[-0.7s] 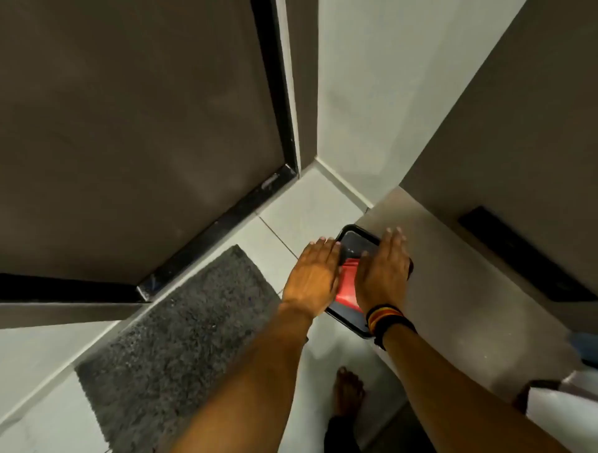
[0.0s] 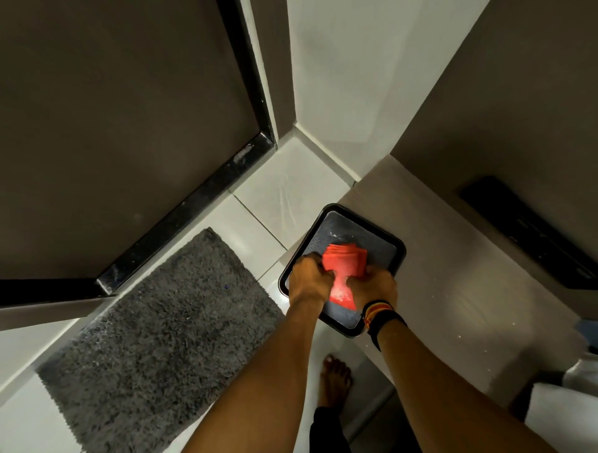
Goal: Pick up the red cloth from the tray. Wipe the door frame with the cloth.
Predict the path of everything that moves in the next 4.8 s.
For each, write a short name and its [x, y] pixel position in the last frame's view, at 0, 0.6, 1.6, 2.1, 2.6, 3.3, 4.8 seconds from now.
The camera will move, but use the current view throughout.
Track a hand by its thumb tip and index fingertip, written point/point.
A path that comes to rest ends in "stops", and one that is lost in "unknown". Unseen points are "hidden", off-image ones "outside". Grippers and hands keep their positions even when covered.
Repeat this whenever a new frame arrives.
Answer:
folded red cloth: [343, 273] [325, 239] hidden hidden hidden hidden hidden
left hand: [332, 273]/[327, 269] [309, 236]/[296, 235] unknown
right hand: [352, 280]/[356, 278] [344, 245]/[347, 242] unknown

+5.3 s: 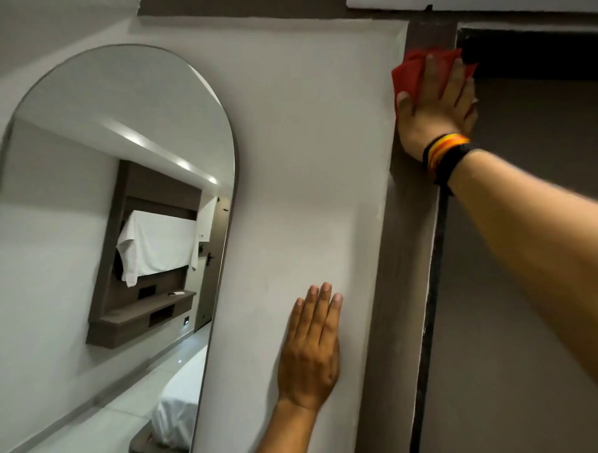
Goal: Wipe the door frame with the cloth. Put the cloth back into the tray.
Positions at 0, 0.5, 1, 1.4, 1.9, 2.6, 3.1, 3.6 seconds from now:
folded red cloth: [432, 82] [404, 338] [394, 411] outside outside hidden hidden hidden
left hand: [330, 329]/[334, 294] [326, 330]/[332, 295] [369, 440]/[356, 407] outside outside unknown
right hand: [404, 97]/[435, 62] [366, 357]/[403, 325] [352, 439]/[395, 394] outside outside unknown

